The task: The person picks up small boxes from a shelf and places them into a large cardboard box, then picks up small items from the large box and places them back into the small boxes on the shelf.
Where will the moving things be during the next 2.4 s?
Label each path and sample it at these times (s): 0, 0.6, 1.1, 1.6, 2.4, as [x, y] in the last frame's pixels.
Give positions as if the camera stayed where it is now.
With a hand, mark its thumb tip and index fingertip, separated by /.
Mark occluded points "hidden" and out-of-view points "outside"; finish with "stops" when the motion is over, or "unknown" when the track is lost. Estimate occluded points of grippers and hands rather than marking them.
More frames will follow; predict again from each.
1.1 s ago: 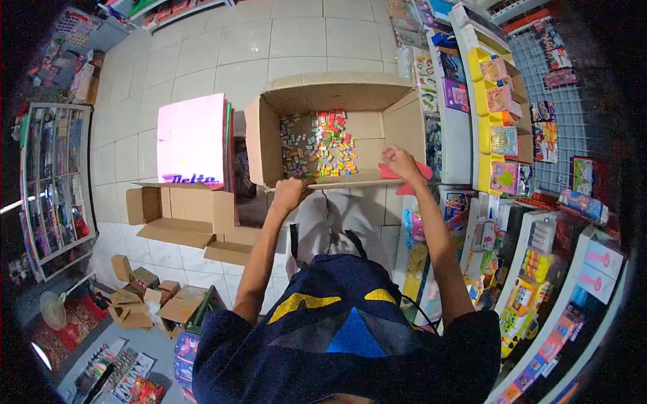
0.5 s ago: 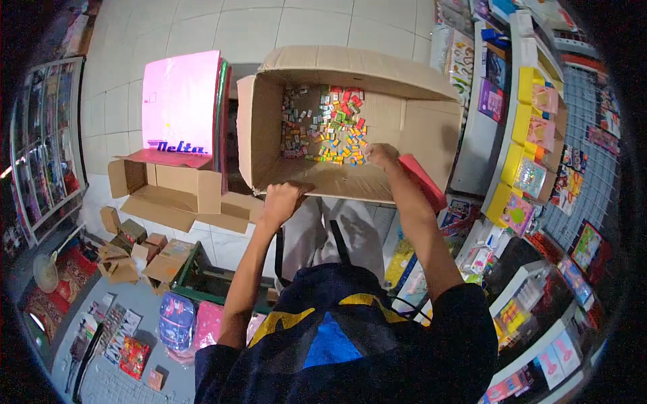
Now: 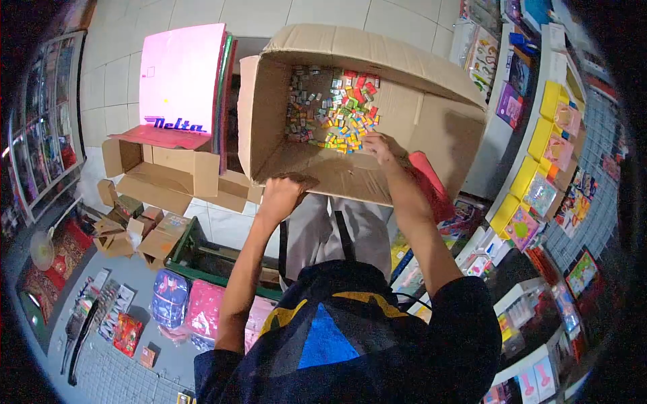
small colorful eraser: [365, 138] [375, 133] [360, 130] [351, 121] hidden
right hand: [366, 140]/[364, 137] [376, 140]/[378, 135] [362, 136]/[364, 129] [350, 125]/[356, 117] [332, 125]/[331, 118]

